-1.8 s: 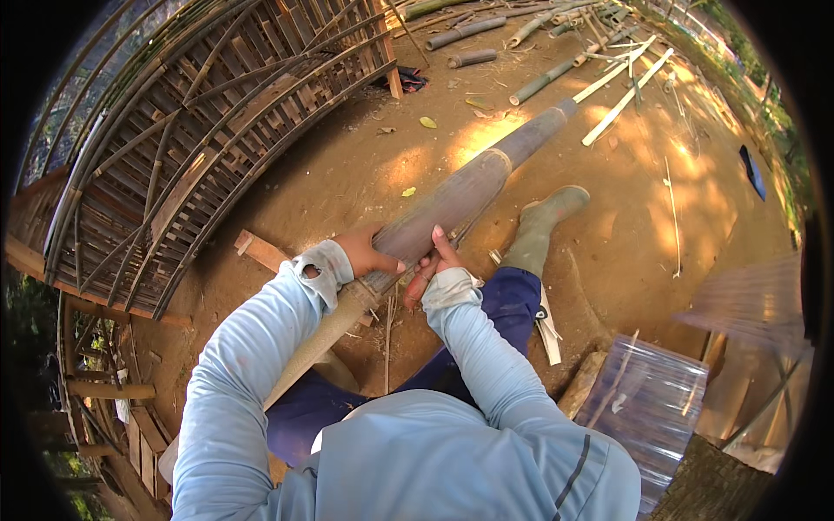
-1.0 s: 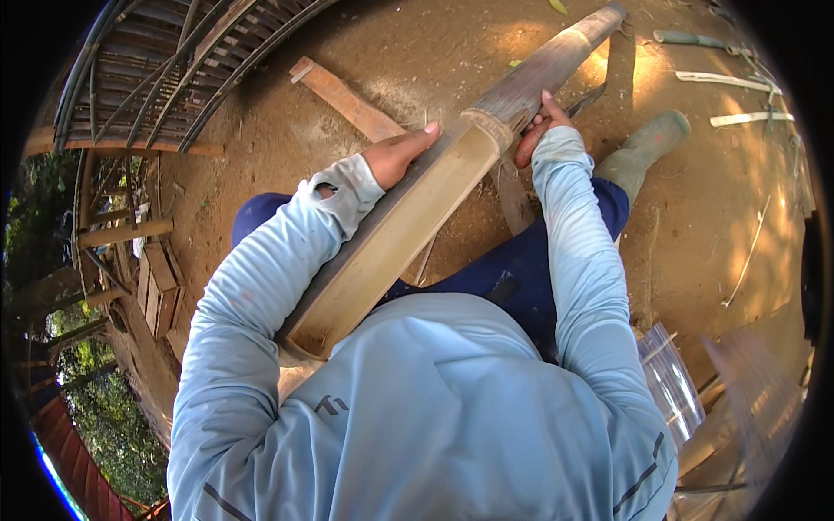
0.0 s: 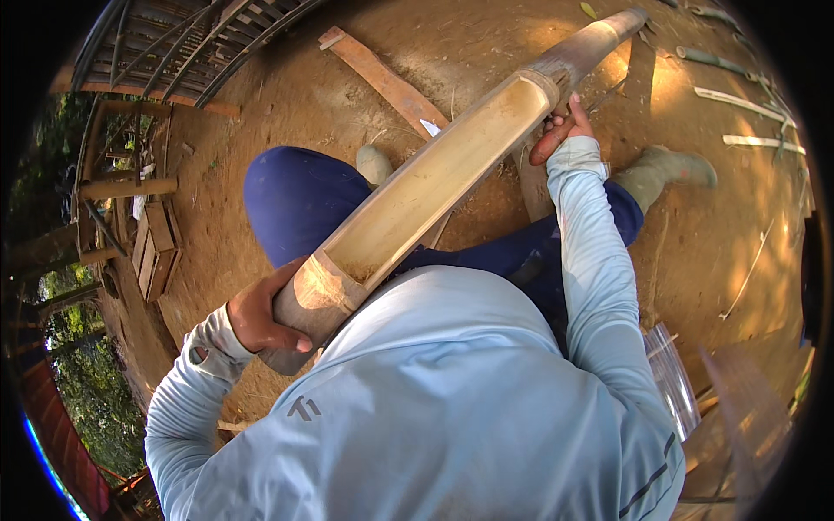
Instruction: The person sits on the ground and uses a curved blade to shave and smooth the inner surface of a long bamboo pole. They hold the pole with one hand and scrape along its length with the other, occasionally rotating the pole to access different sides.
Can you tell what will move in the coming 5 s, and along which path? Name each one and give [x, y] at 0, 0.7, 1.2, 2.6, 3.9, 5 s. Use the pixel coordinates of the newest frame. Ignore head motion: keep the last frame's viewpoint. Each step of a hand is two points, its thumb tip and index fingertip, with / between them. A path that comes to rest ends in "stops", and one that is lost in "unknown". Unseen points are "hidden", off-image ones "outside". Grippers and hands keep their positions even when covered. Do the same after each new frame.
long bamboo pole with a cut-out trough: [450, 163] [470, 161] [446, 180] [453, 175] [453, 175] hidden
machete with a dark curved blade: [589, 106] [548, 175] [433, 239] [395, 243] [412, 230] [450, 191]
left hand: [312, 352]/[320, 260] [342, 324]/[361, 242] [339, 321]/[357, 241] stops
right hand: [572, 94]/[557, 97] [576, 270]/[583, 227] [513, 294]/[511, 251] [473, 280]/[472, 249] [497, 255]/[497, 237] [524, 243]/[527, 223]

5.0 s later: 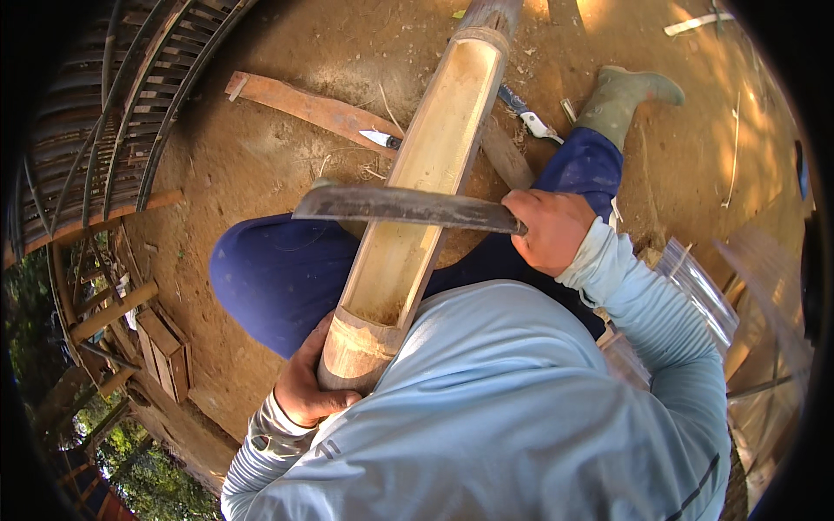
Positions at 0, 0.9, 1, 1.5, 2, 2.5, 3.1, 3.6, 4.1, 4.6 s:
long bamboo pole with a cut-out trough: hidden [429, 173] [435, 159] [434, 157] [430, 161] [432, 159] [440, 132] [441, 142] [440, 134] [444, 128]
machete with a dark curved blade: [420, 208] [415, 212] [425, 186] [426, 185] [428, 194] [429, 196] [438, 160] [475, 83] [481, 64] [491, 75]
right hand: [518, 233]/[514, 211] [513, 223]/[504, 200] [517, 218]/[507, 193] [519, 205]/[513, 179] [523, 204]/[519, 182] [524, 198]/[522, 181] [532, 180]/[527, 158] [546, 129]/[540, 110] [542, 115]/[534, 99] [534, 129]/[535, 106]

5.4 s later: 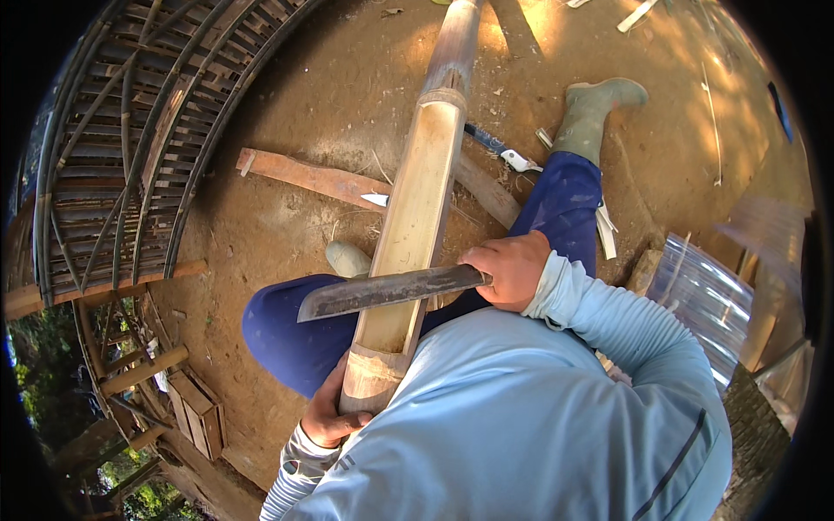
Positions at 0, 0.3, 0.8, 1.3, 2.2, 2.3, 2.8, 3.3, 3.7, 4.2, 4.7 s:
long bamboo pole with a cut-out trough: [418, 202] [418, 207] [419, 205] [420, 205] [418, 216] [419, 204] [426, 188] [422, 201] [424, 190] stops
machete with a dark curved blade: [404, 287] [398, 296] [421, 234] [417, 239] [425, 197] [417, 240] [420, 212] [426, 180] [437, 137] [440, 127] [440, 121]
right hand: [486, 285]/[471, 262] [479, 290]/[468, 273] [494, 251]/[485, 233] [491, 250]/[482, 230] [495, 216]/[489, 200] [494, 225]/[487, 210] [495, 213]/[489, 197] [500, 187]/[493, 173] [498, 172]/[490, 159] [501, 158]/[493, 146] [501, 151]/[495, 143]

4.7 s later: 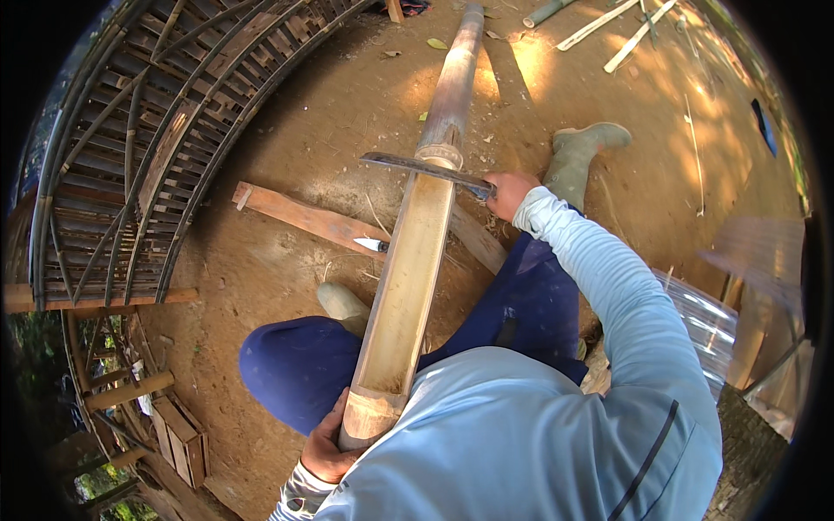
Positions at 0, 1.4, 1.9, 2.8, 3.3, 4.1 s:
long bamboo pole with a cut-out trough: [420, 234] [410, 257] [404, 273] [407, 265] [408, 258] [410, 250]
machete with a dark curved blade: [435, 171] [469, 289] [458, 343] [469, 296] [477, 262] [486, 226]
left hand: [380, 453]/[356, 389] [376, 458]/[336, 388] [375, 458]/[338, 391] [376, 454]/[338, 389] [376, 454]/[340, 390] [381, 451]/[347, 390]
right hand: [491, 201]/[486, 193] [532, 307]/[524, 286] [528, 338]/[517, 321] [537, 303]/[529, 286] [540, 279]/[534, 264] [546, 246]/[542, 232]

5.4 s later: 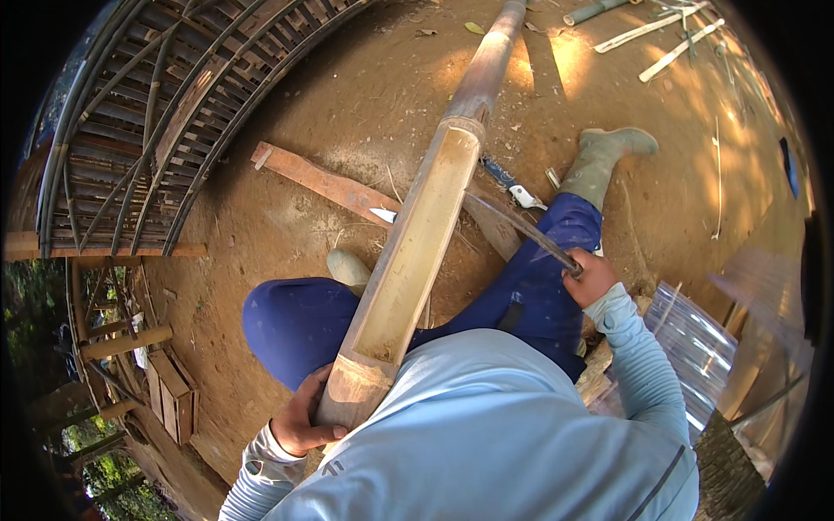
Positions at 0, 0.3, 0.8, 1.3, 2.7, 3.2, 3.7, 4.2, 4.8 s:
long bamboo pole with a cut-out trough: [424, 224] [422, 229] [422, 232] [417, 240] [411, 258] stops
machete with a dark curved blade: [526, 229] [497, 267] [488, 262] [472, 309] [488, 285] [475, 321] [478, 313] [488, 291] [484, 307]
left hand: [349, 437]/[343, 364] [375, 441]/[346, 360] [375, 438]/[336, 359] [380, 445]/[335, 360] [378, 440]/[330, 363] stops
right hand: [567, 273]/[564, 257] [560, 295]/[555, 273] [553, 285]/[549, 265] [544, 309]/[537, 292] [555, 306]/[553, 292] [541, 328]/[534, 308] [540, 327]/[539, 316] [546, 318]/[546, 303] [548, 300]/[548, 285]

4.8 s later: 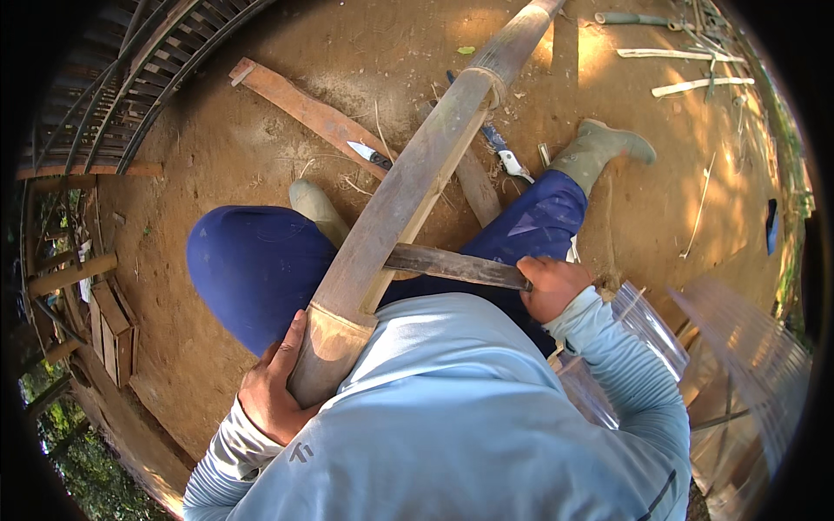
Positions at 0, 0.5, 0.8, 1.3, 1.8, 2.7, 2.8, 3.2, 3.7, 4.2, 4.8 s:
long bamboo pole with a cut-out trough: [404, 199] [405, 197] [406, 196] [407, 194] [409, 186] [415, 180] [417, 177] [414, 174] [423, 169] [428, 166] [428, 164]
machete with a dark curved blade: [463, 267] [470, 255] [466, 253] [476, 240] [472, 248] [489, 211] [512, 178] [484, 216] [518, 166] [529, 153] [526, 152]
right hand: [531, 273]/[533, 258] [534, 275]/[535, 262] [533, 271]/[532, 257] [539, 262]/[541, 248] [546, 249]/[547, 234] [559, 230]/[560, 215] [562, 221]/[565, 206] [548, 250]/[544, 234] [562, 213]/[563, 200] [575, 194]/[574, 183] [568, 194]/[567, 182]

